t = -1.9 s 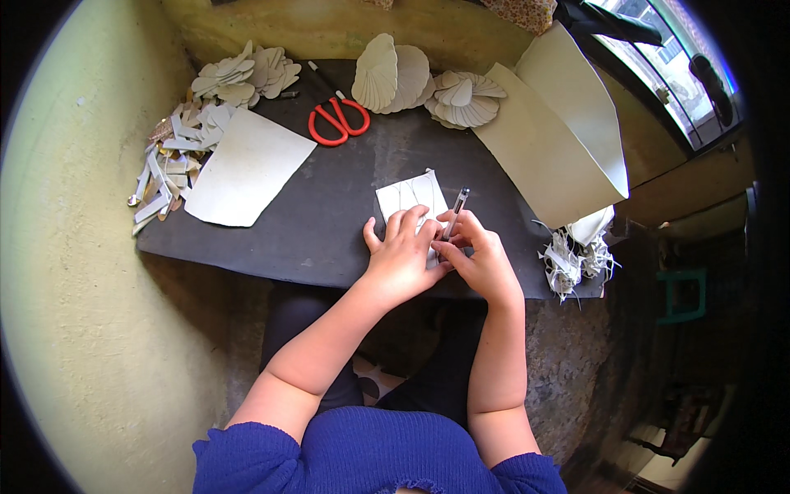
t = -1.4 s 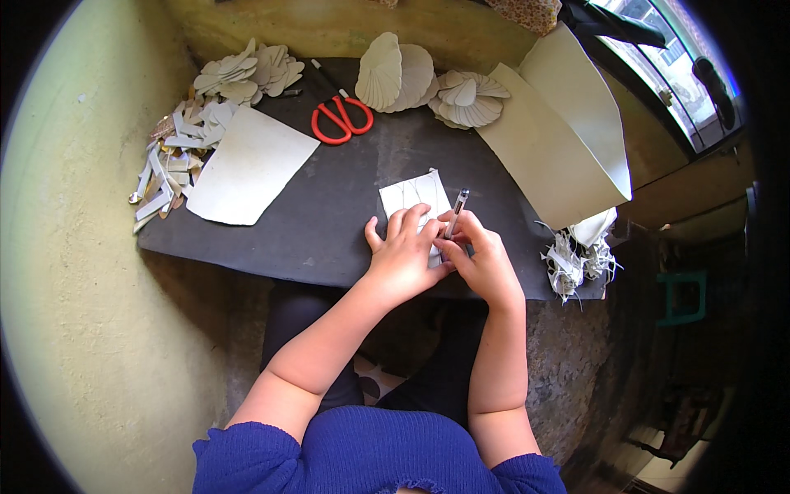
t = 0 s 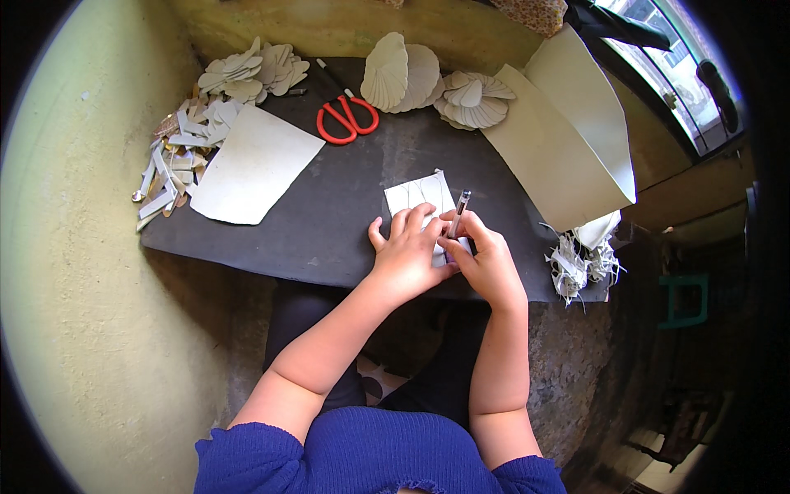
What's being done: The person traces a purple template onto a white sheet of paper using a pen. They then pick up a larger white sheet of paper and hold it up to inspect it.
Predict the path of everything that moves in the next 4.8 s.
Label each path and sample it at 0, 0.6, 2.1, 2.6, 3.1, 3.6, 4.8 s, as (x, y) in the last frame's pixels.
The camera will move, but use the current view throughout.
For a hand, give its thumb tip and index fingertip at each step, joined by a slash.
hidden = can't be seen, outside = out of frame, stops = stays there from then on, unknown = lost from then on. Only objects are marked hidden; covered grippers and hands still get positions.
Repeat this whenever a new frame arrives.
right hand: (444, 241)/(446, 216) (446, 237)/(448, 217) (448, 230)/(454, 219) stops

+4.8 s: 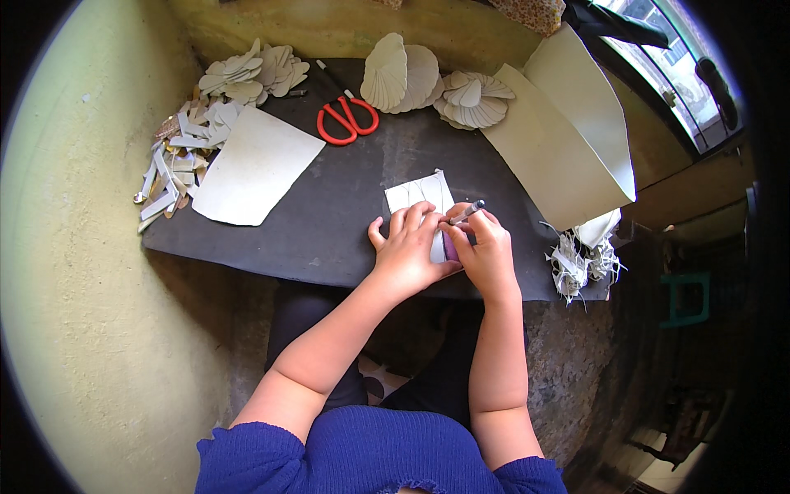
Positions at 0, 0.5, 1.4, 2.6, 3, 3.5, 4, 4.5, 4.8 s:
clear ballpoint pen: (464, 215) (464, 213) (474, 195) stops
left hand: (457, 271)/(439, 219) (455, 270)/(439, 221) (454, 269)/(440, 235) stops
right hand: (447, 225)/(453, 218) (445, 228)/(455, 222) (448, 213)/(461, 199) stops

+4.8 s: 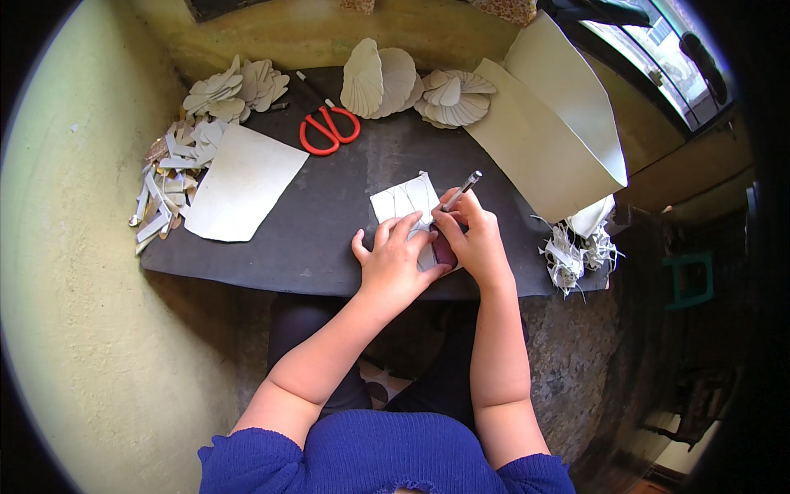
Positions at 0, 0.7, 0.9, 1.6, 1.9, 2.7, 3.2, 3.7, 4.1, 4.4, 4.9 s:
clear ballpoint pen: (458, 195) (489, 212) (504, 213) (514, 202) (499, 185) (463, 218) (475, 214) (521, 229) (488, 222) (409, 224) (386, 234)
purple petal template: (442, 249) (442, 249) (442, 251) (445, 244) (426, 213) hidden hidden (443, 238) hidden hidden hidden
small white sheet with traced outlines: (417, 222) (418, 222) (418, 222) (420, 221) (421, 234) (423, 239) (442, 231) (506, 233) (515, 243) (521, 306) (521, 306)
right hand: (437, 215)/(446, 202) (466, 235)/(477, 225) (481, 228)/(492, 218) (487, 211)/(497, 203) (471, 198)/(481, 193) (442, 217)/(457, 199) (459, 218)/(467, 199) (513, 226)/(519, 214) (474, 213)/(480, 207) (393, 218)/(396, 210) (366, 229)/(370, 221)

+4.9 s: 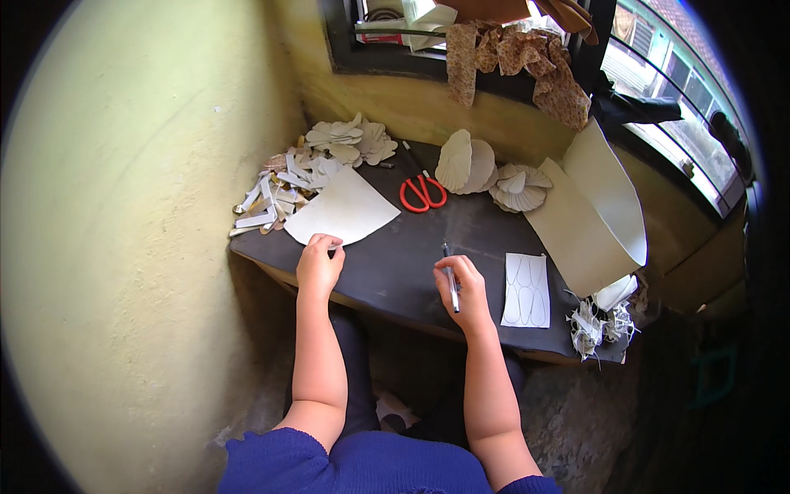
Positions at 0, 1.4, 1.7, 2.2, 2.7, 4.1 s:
clear ballpoint pen: (451, 279) (494, 277) (517, 277) (538, 281) (540, 279) (523, 273)
larger blank white sheet: (343, 210) (429, 218) (472, 207) (502, 218) (503, 209) (488, 206)
bunch of white paper cutouts: hidden (432, 283) (432, 283) (437, 276) (429, 259) (357, 178)
left hand: (339, 251)/(337, 241) (345, 226)/(350, 223) (403, 266)/(391, 265) (438, 278)/(415, 254) (431, 265)/(421, 247) (359, 181)/(353, 183)
right hand: (437, 273)/(441, 267) (471, 254)/(472, 252) (501, 250)/(503, 246) (527, 252)/(528, 248) (532, 248)/(533, 245) (512, 244)/(514, 239)

